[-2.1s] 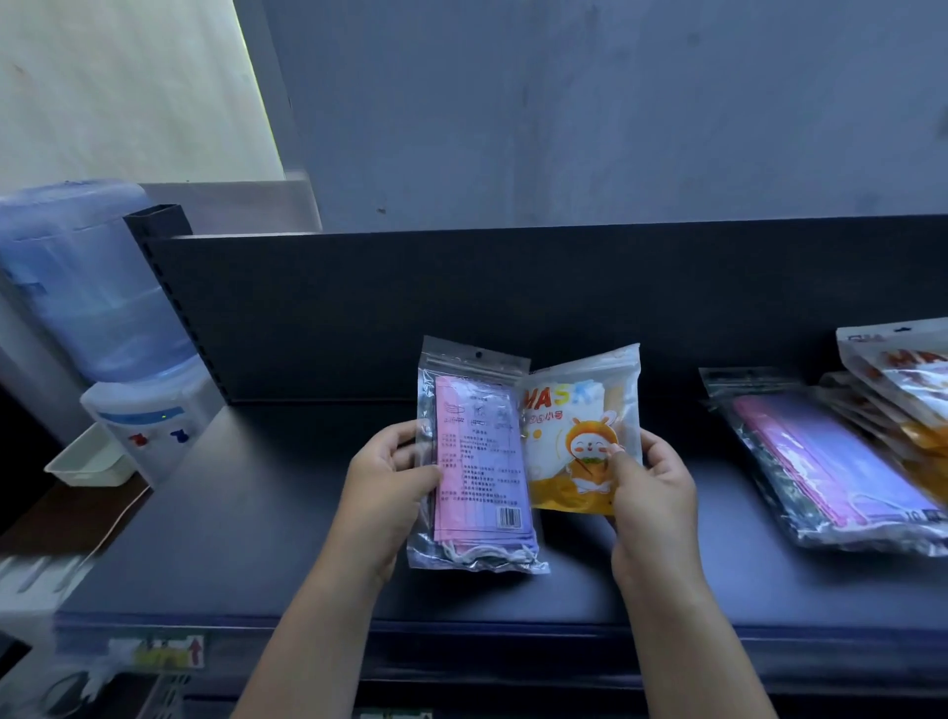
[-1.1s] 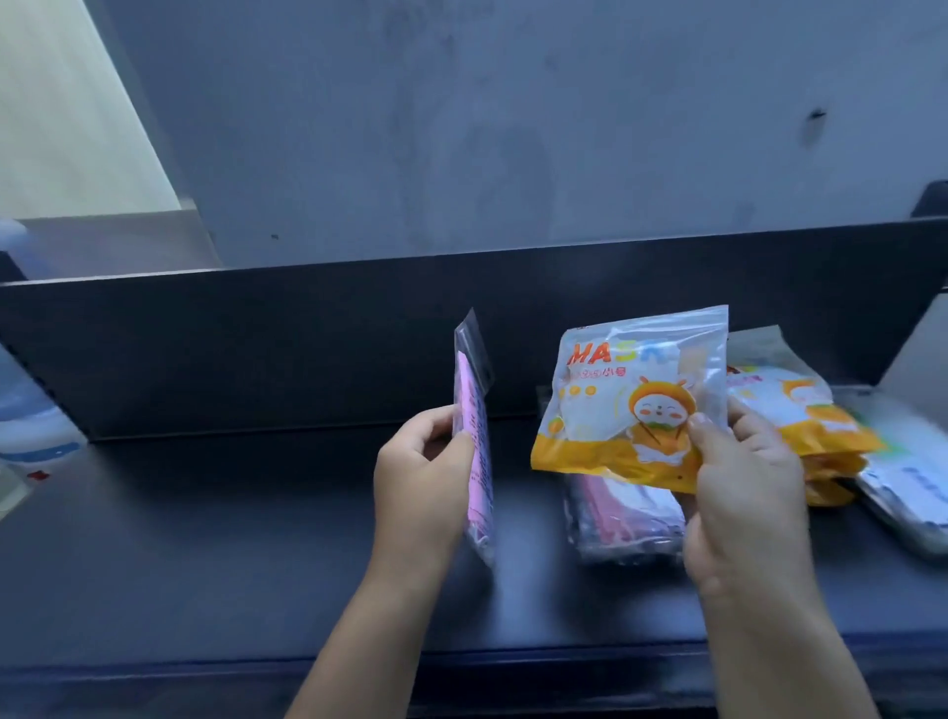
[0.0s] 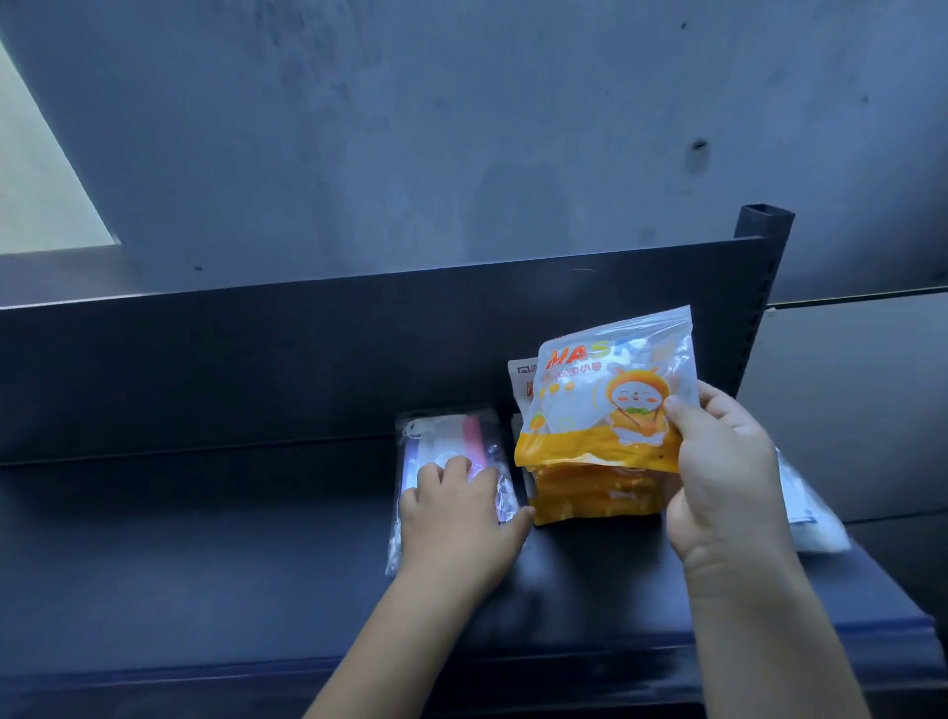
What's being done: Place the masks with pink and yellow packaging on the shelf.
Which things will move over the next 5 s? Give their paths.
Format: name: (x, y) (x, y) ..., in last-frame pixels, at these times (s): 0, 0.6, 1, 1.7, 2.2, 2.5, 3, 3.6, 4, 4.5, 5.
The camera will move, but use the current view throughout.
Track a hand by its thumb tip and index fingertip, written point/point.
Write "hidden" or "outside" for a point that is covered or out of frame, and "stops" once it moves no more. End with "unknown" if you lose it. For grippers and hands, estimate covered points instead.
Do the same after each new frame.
pink mask pack in clear plastic: (449, 463) (438, 482) (438, 482) (438, 482) (438, 482) (438, 482) (432, 476) (411, 486) (408, 488) stops
yellow cartoon mask pack: (610, 397) (603, 402) (590, 402) stops
left hand: (527, 504)/(494, 481) (546, 438)/(551, 418) (568, 459)/(561, 432) (568, 444)/(550, 416) (514, 437)/(472, 390) (443, 448)/(414, 400) (430, 472)/(417, 436) (360, 466)/(347, 449) (351, 464)/(348, 447) (342, 471)/(337, 447) (311, 484)/(326, 467)
right hand: (668, 395)/(658, 377) (657, 395)/(646, 372) (647, 398)/(673, 380) (624, 418)/(644, 386) (526, 424)/(541, 380) (454, 431)/(468, 388) (452, 461)/(470, 435) (435, 450)/(474, 425) (422, 448)/(449, 433) (401, 453)/(442, 431) (434, 468)/(448, 456)

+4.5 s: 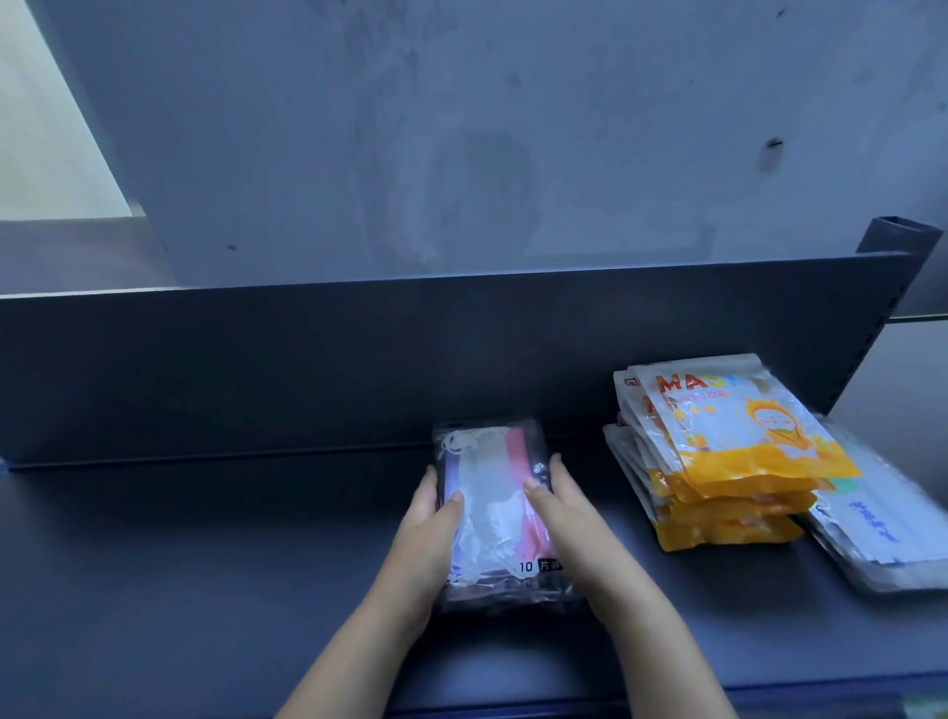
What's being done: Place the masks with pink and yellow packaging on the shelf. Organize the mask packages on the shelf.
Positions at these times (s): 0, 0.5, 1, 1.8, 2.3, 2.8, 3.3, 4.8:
pink mask pack in clear plastic: (496, 506) (497, 504) (492, 505) (496, 505) (463, 507) stops
yellow cartoon mask pack: (735, 421) (735, 421) (735, 421) (735, 421) (735, 421) (738, 424) (735, 424) (687, 432)
left hand: (459, 491)/(439, 461) (434, 508)/(437, 485) (424, 509)/(430, 485) (475, 461)/(449, 412) (618, 416)/(586, 377) (677, 416)/(628, 409) (680, 427)/(704, 440) (625, 434)/(634, 435)
right hand: (528, 474)/(555, 447) (571, 494)/(570, 476) (564, 485)/(565, 470) (529, 459)/(531, 416) (748, 390)/(723, 345) (808, 408)/(799, 392) (791, 423)/(758, 428) (740, 431)/(710, 430)

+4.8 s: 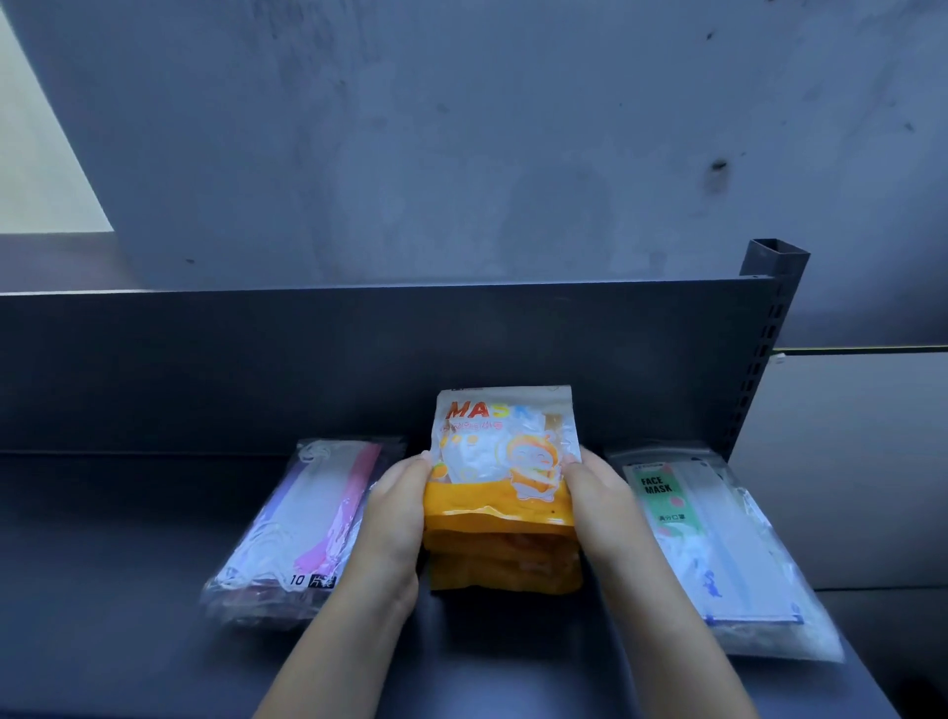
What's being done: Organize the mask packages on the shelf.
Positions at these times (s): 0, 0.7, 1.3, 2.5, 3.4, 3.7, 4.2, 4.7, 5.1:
left hand: (437, 454)/(454, 456) (426, 445)/(468, 459) (420, 434)/(460, 449) (442, 436)/(419, 401) (535, 483)/(505, 445) (644, 483)/(607, 434) (687, 545)/(652, 493) (683, 556)/(653, 501) (643, 520)/(638, 502)
right hand: (567, 458)/(538, 455) (590, 446)/(530, 456) (580, 438)/(525, 452) (530, 453)/(549, 414) (574, 485)/(585, 437) (695, 486)/(680, 430) (764, 519)/(739, 492) (753, 523)/(757, 483) (754, 524)/(741, 484)

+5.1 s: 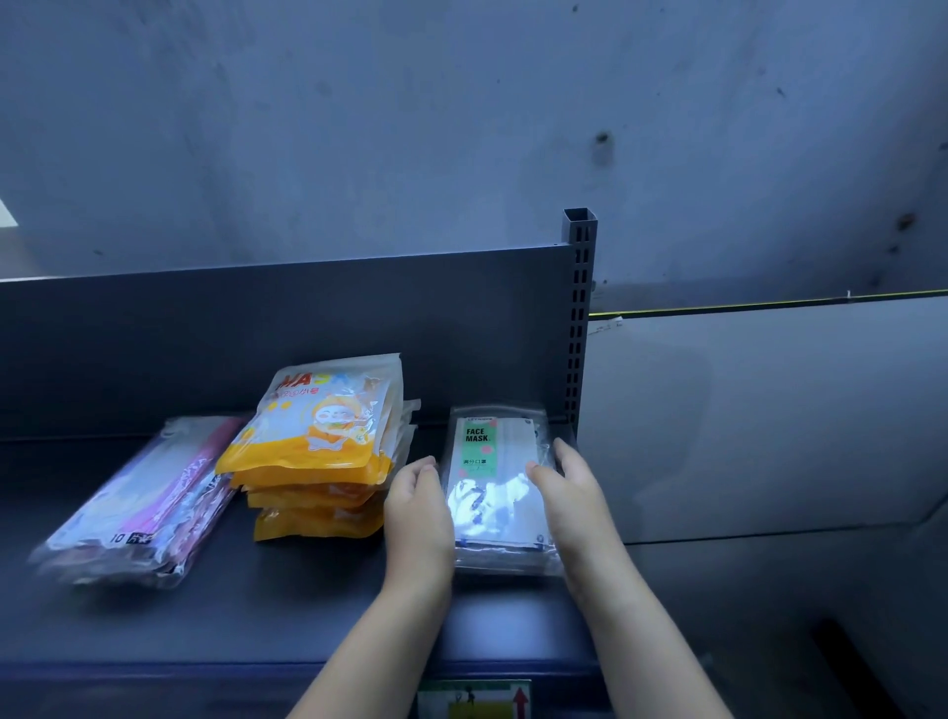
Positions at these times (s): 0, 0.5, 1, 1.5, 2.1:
left hand: (436, 470)/(445, 456) (432, 480)/(438, 481) (445, 488)/(450, 466) (451, 475)/(439, 450) (457, 485)/(469, 474)
right hand: (536, 469)/(541, 436) (522, 465)/(541, 432) (516, 465)/(554, 429) (513, 472)/(549, 431) (511, 462)/(547, 428)

